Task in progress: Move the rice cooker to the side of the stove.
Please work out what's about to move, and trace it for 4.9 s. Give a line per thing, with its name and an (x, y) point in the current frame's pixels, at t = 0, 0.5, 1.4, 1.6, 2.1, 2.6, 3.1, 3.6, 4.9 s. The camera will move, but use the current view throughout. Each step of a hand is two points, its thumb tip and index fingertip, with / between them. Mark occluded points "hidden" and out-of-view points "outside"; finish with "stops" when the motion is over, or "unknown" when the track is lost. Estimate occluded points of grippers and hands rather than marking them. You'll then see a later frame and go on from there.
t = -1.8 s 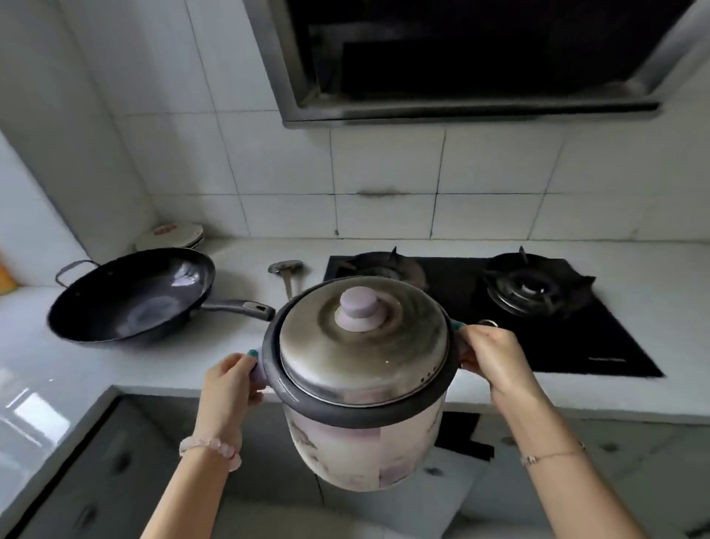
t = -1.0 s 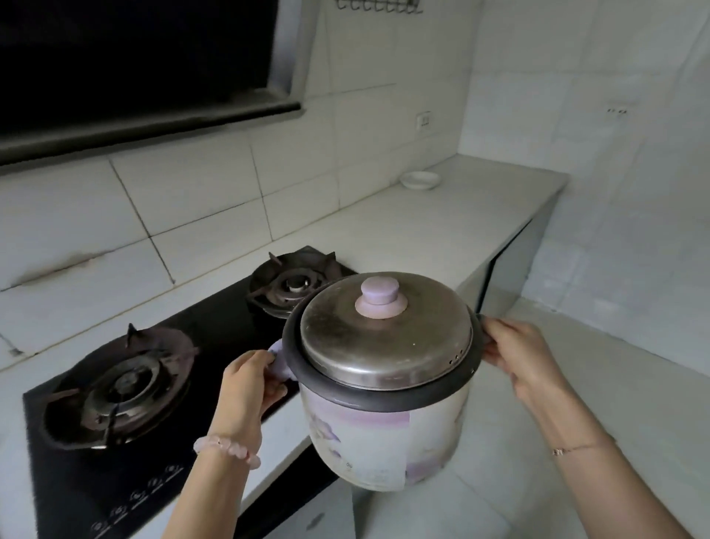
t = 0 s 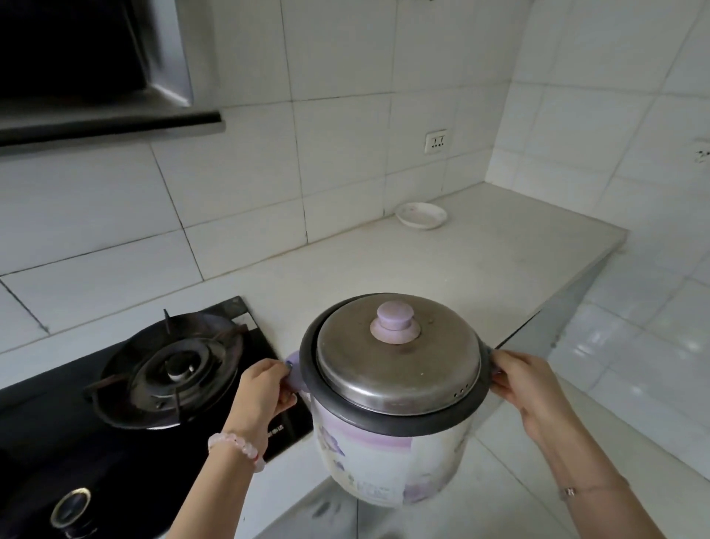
white and purple rice cooker: (394, 393) (356, 295) (307, 265) (306, 263) (313, 253) (321, 251) (332, 241) (328, 246) (328, 246)
left hand: (284, 368)/(295, 374) (275, 313)/(284, 311) (239, 288)/(247, 288) (238, 285)/(245, 288) (290, 286)/(292, 290) (322, 283)/(324, 287) (352, 277)/(350, 279) (309, 287)/(315, 284) (272, 275)/(269, 264)
right hand: (487, 355)/(478, 361) (409, 271)/(405, 276) (343, 240)/(342, 244) (337, 235)/(335, 238) (313, 223)/(313, 222) (356, 232)/(349, 233) (371, 238)/(367, 234) (371, 231)/(359, 234) (367, 231)/(363, 218)

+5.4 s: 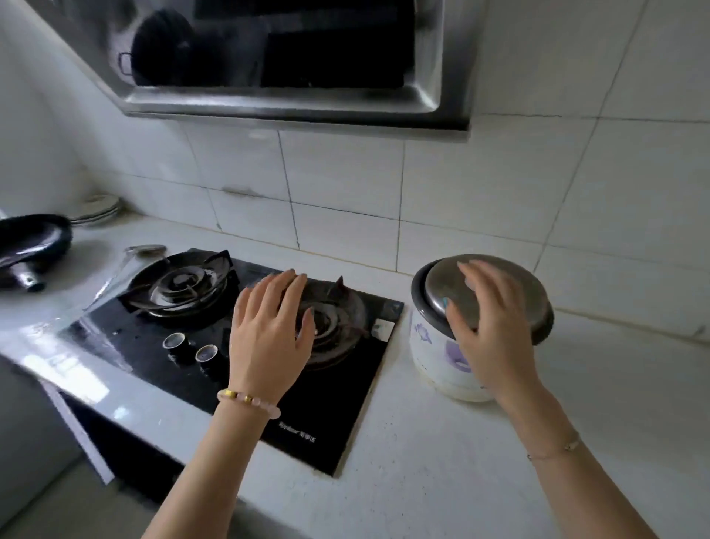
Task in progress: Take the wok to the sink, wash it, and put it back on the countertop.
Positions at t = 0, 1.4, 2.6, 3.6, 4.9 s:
black wok: (24, 244) (24, 244) (24, 244) (7, 248) outside
left hand: (306, 309)/(299, 283) outside outside (32, 273)/(40, 277) outside
right hand: (451, 300)/(461, 269) outside outside (9, 272)/(4, 274) outside

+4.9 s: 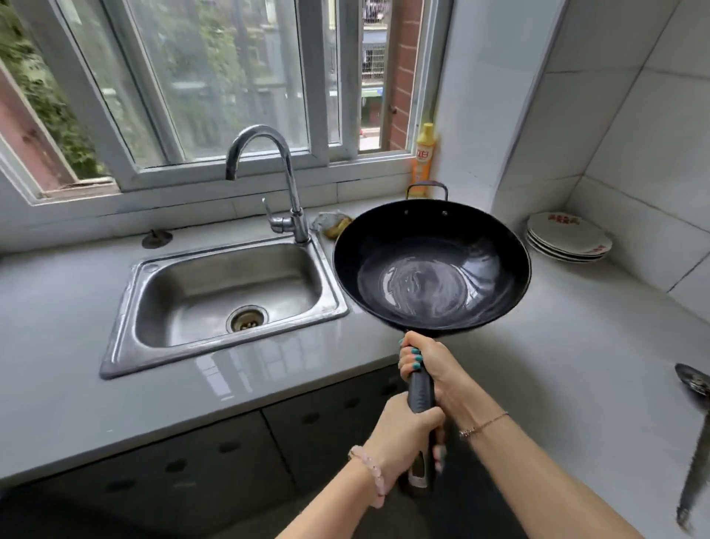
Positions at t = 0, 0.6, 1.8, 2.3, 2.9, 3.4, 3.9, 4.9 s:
black wok: (432, 267) (230, 285) (190, 282) (193, 281) (195, 277) (211, 271) (214, 266) (209, 269)
left hand: (440, 420)/(437, 417) (202, 439)/(203, 437) (205, 377)/(202, 378) (214, 372)/(219, 373) (172, 353)/(176, 351) (202, 320)/(208, 341) (214, 314)/(225, 332) (210, 328)/(224, 338)
right hand: (396, 345)/(414, 345) (189, 369)/(196, 366) (183, 347)/(189, 340) (184, 334)/(188, 345) (241, 296)/(241, 301) (273, 227)/(271, 227) (265, 225)/(268, 204) (261, 247)/(245, 241)

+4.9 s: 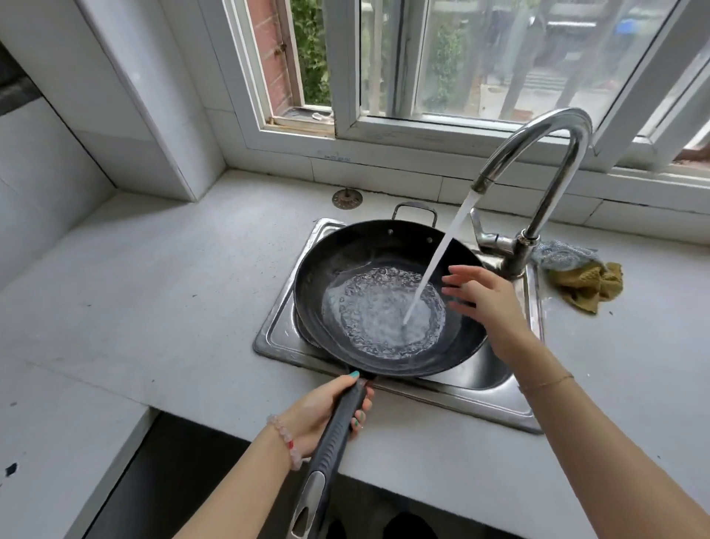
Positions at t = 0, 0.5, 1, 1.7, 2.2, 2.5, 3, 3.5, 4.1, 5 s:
black wok: (390, 298) (370, 301) (367, 301) (380, 294) (374, 306) (376, 307) (369, 314) (367, 299) (388, 303) (380, 245)
left hand: (364, 377)/(374, 397) (357, 408)/(360, 431) (350, 407)/(343, 451) (343, 406)/(338, 454) (350, 404)/(339, 452) (352, 407)/(345, 452) (345, 398)/(331, 450) (357, 424)/(345, 443) (372, 440)/(360, 446) (357, 430)/(348, 423)
right hand: (465, 289)/(448, 271) (371, 390)/(359, 401) (338, 358)/(336, 371) (333, 375)/(347, 381) (328, 370)/(350, 381) (330, 363)/(354, 385) (321, 362)/(347, 381) (325, 349)/(354, 368) (342, 358)/(368, 374) (337, 336)/(345, 337)

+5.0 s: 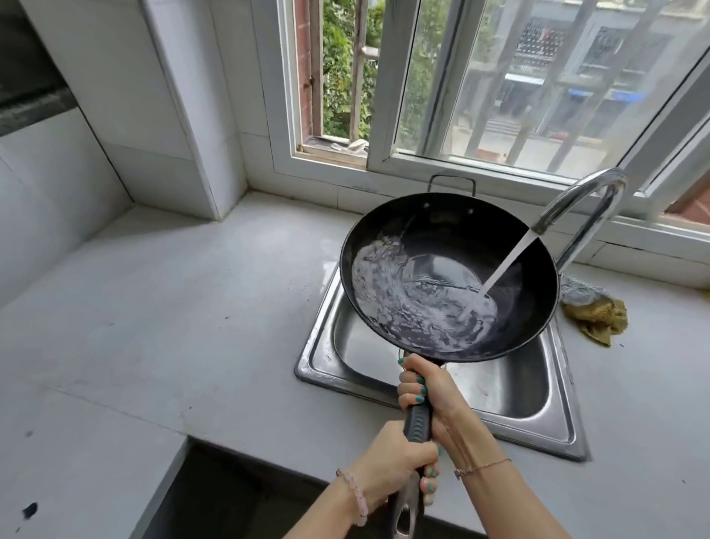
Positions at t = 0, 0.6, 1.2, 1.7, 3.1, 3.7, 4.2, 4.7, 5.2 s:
black wok: (448, 278) (415, 282) (390, 266) (391, 266) (462, 306) (483, 319) (473, 298) (453, 267) (450, 253)
left hand: (437, 460)/(428, 452) (410, 443)/(407, 446) (390, 430)/(391, 437) (398, 422)/(385, 434) (446, 465)/(437, 478) (484, 512)/(481, 526) (464, 479)/(459, 481) (445, 436)/(439, 430) (434, 426)/(434, 417)
right hand: (397, 364)/(409, 365) (375, 354)/(400, 366) unknown

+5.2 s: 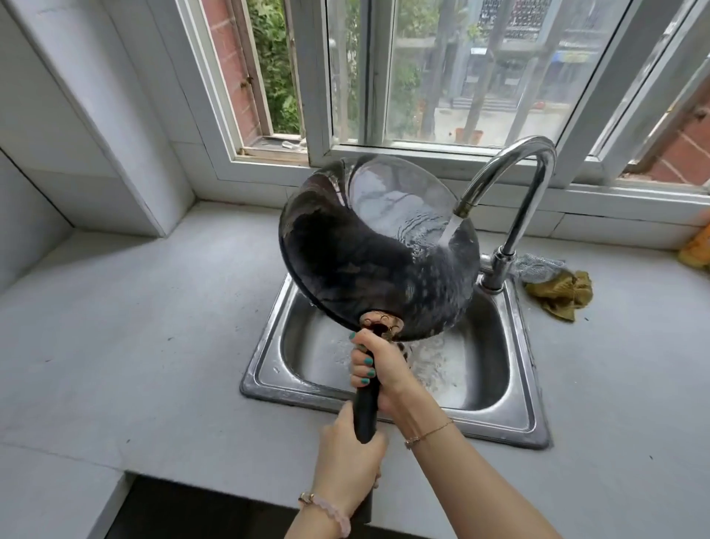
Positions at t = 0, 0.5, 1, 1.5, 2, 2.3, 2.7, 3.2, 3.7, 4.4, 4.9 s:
black wok: (379, 247) (392, 246) (352, 271) (375, 307) (417, 305) (435, 306) (445, 305) (381, 317) (377, 330) (380, 334) (380, 328)
left hand: (374, 433)/(374, 423) (361, 441)/(361, 430) (333, 467)/(328, 457) (339, 482)/(327, 467) (355, 478)/(341, 470) (387, 466)/(371, 491) (398, 476)/(377, 494) (365, 468)/(358, 487) (372, 471)/(356, 492) (393, 469)/(390, 480) (398, 425)/(388, 433)
right hand: (347, 339)/(368, 349) (347, 345)/(371, 356) (315, 367)/(340, 381) (330, 390)/(355, 412) (359, 388)/(386, 404) (370, 385)/(396, 406) (369, 373)/(387, 393) unknown

